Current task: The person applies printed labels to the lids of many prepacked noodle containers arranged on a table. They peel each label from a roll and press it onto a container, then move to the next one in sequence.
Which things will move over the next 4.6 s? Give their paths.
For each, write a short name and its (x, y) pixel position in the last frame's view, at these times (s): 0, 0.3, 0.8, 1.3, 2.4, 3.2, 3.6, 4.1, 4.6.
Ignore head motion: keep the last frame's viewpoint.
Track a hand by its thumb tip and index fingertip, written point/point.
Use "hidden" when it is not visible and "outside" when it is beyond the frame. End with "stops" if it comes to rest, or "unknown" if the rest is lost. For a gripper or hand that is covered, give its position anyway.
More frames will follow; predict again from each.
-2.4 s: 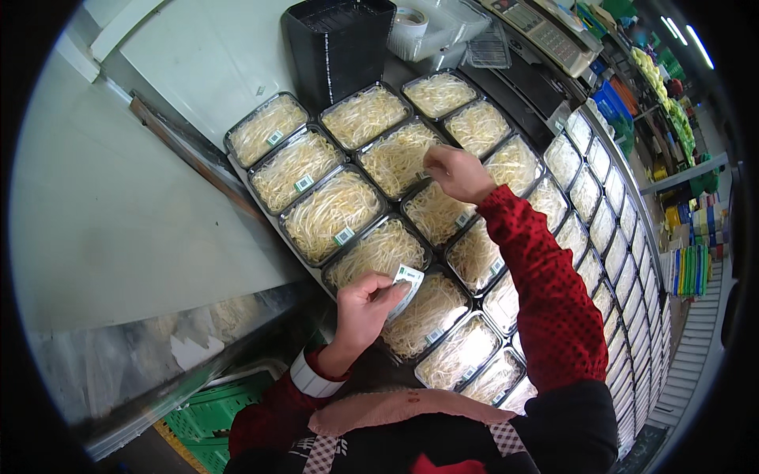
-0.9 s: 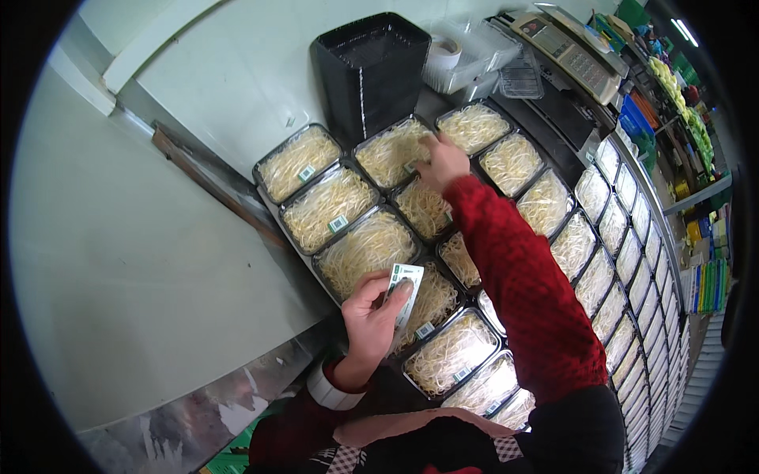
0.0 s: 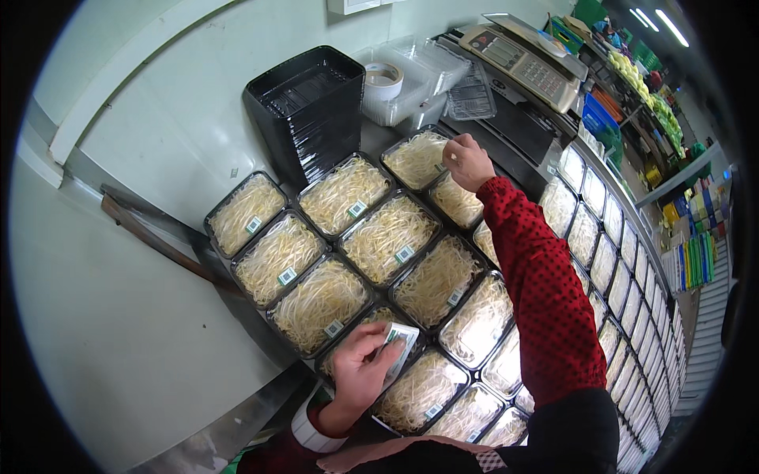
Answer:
strip of printed labels: (398, 348) (402, 339) (412, 327) (428, 332) (426, 363) (459, 385) (460, 381) (478, 402) (477, 399)
small green and white label: hidden hidden (419, 312) (428, 313) (487, 205) stops
small green and white label: hidden hidden hidden hidden (439, 328) (510, 246) (523, 245) stops
small green and white label: hidden hidden hidden hidden hidden hidden (479, 340) (524, 306) (553, 281)
left hand: (400, 345)/(395, 339) (402, 334)/(397, 324) (414, 323)/(403, 329) (434, 324)/(420, 328) (428, 333)/(421, 336) (478, 362)/(473, 358) (483, 346)/(475, 346) (499, 379)/(494, 377) (501, 369)/(496, 365)
right hand: (449, 160)/(449, 157) (455, 163)/(455, 157) (427, 328)/(428, 318) (443, 320)/(439, 310) (463, 344)/(460, 335) (516, 239)/(519, 231) (496, 354)/(487, 345) (561, 282)/(562, 278) (524, 342)/(514, 333)

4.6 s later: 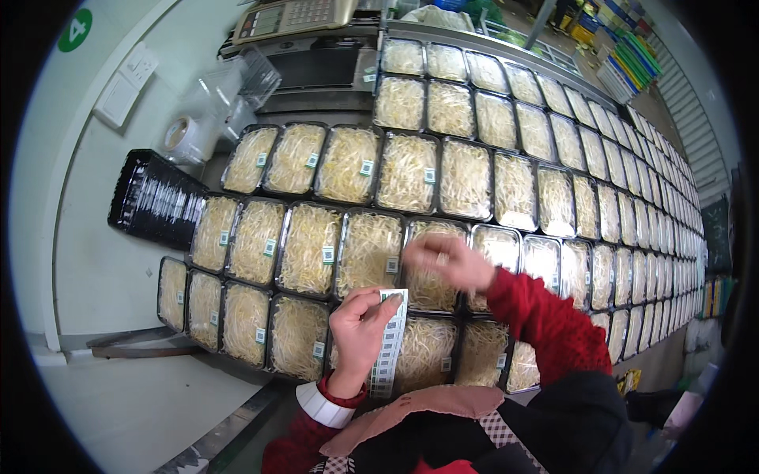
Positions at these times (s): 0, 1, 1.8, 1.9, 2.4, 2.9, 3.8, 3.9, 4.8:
strip of printed labels: (388, 340) (443, 352) (528, 349) (529, 349) (537, 337) (546, 330) (563, 338) (567, 336) (601, 333)
small green and white label: hidden hidden hidden hidden (544, 293) (568, 272) (572, 202) stops
small green and white label: hidden hidden hidden hidden hidden hidden (574, 298) (581, 296) (599, 205)
left hand: (396, 300)/(390, 298) (447, 321)/(439, 318) (535, 331)/(527, 330) (535, 331)/(528, 327) (544, 299)/(536, 304) (557, 305)/(546, 314) (568, 302)/(562, 307) (574, 301)/(567, 311) (602, 309)/(599, 311)
right hand: (413, 260)/(407, 253) (477, 194)/(480, 184) (525, 192)/(522, 186) (522, 193)/(516, 182) (554, 300)/(545, 297) (574, 274)/(572, 271) (581, 306)/(572, 299) (584, 305)/(580, 296) (591, 204)/(592, 191)

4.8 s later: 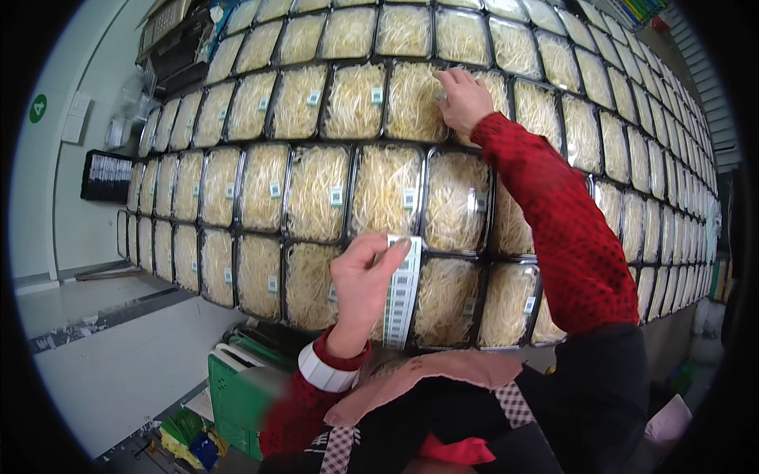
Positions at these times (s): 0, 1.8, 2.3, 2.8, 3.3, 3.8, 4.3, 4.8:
strip of printed labels: (402, 288) (500, 273) (532, 284) (528, 278) (555, 285) (556, 287) (566, 309) (554, 339)
small green and white label: hidden (494, 190) (552, 122) stops
small green and white label: hidden hidden hidden hidden hidden hidden (614, 232) (583, 219)
left hand: (403, 248)/(400, 251) (499, 219)/(496, 225) (539, 249)/(534, 249) (534, 237)/(530, 233) (564, 255)/(559, 254) (559, 258)/(557, 252) (574, 296)/(567, 299) (559, 335)/(557, 333)
right hand: (439, 96)/(438, 78) (510, 190)/(499, 178) (554, 121)/(555, 117) (548, 192)/(540, 179) (603, 139)/(603, 137) (580, 178)/(578, 163) (604, 231)/(604, 229) (578, 204)/(574, 198)

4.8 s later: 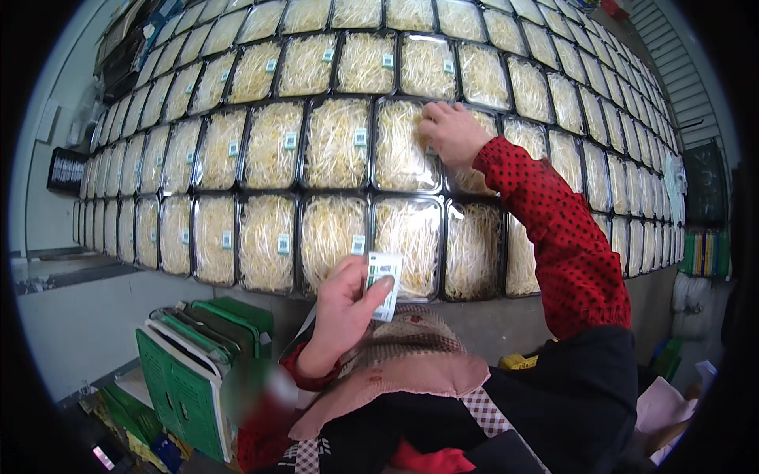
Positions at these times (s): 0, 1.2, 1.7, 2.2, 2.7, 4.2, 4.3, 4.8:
strip of printed labels: (382, 284) (429, 336) (470, 335) (487, 335) (509, 314) (494, 307) (503, 310) (530, 307)
small green and white label: hidden hidden (476, 321) (485, 254) (513, 254) stops
small green and white label: hidden hidden hidden hidden hidden hidden (505, 296) (544, 247)
left hand: (389, 280)/(389, 278) (432, 328)/(431, 326) (464, 329)/(457, 337) (488, 328)/(483, 327) (508, 312)/(501, 313) (492, 305)/(486, 306) (503, 304)/(498, 304) (526, 302)/(523, 305)
right hand: (435, 139)/(429, 133) (437, 243)/(433, 228) (491, 306)/(488, 301) (489, 247)/(484, 238) (518, 254)/(521, 251) (513, 289)/(505, 283) (517, 301)/(511, 293) (550, 245)/(551, 240)

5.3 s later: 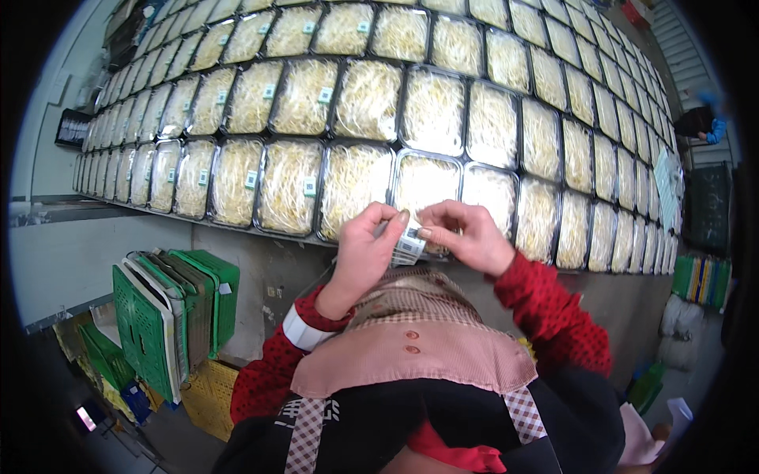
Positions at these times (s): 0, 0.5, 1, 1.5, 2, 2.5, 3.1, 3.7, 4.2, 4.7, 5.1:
strip of printed labels: (409, 243) (397, 227) (394, 232) (396, 217) (440, 229) (431, 224) (406, 224) (412, 211) (470, 224) stops
small green and white label: hidden (391, 196) (390, 102) (392, 98) (392, 98) (392, 98) (392, 98) (392, 98) (392, 98) hidden hidden
small green and white label: hidden hidden hidden (398, 187) (453, 119) hidden hidden (456, 110) (456, 110) hidden hidden
small green and white label: hidden hidden hidden hidden hidden hidden hidden (416, 182) (506, 158) hidden hidden
left hand: (402, 218)/(399, 226) (396, 209)/(394, 212) (389, 216)/(387, 215) (390, 187)/(388, 192) (443, 223)/(436, 225) (433, 222)/(425, 228) (408, 224)/(400, 230) (414, 199)/(410, 200) (470, 215)/(462, 220) (470, 219)/(469, 214) (465, 219)/(462, 218)
right hand: (429, 226)/(425, 217) (412, 196)/(408, 181) (396, 104)/(395, 95) (405, 197)/(401, 184) (463, 115)/(465, 112) (418, 101)/(425, 90) (399, 100)/(403, 99) (432, 190)/(425, 188) (504, 163)/(503, 160) (505, 132)/(502, 128) (497, 217)/(491, 207)

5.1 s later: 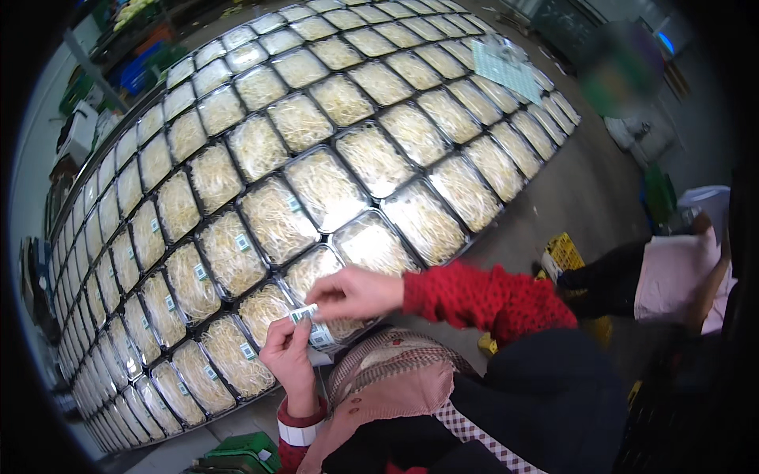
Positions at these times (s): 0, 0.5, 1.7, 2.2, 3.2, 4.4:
strip of printed labels: (313, 327) (363, 333) (373, 378) (380, 351) (394, 319) (386, 272)
small green and white label: (304, 313) (362, 328) (347, 270) hidden hidden hidden
small green and white label: hidden hidden hidden (375, 340) (394, 243) hidden
left hand: (305, 323)/(303, 324) (369, 330)/(367, 335) (368, 378)/(368, 374) (376, 350)/(378, 351) (391, 317)/(387, 317) (374, 267)/(374, 273)
right hand: (315, 309)/(311, 300) (382, 328)/(377, 317) (347, 266)/(342, 261) (386, 339)/(376, 329) (392, 240)/(382, 227) (368, 226)/(350, 218)

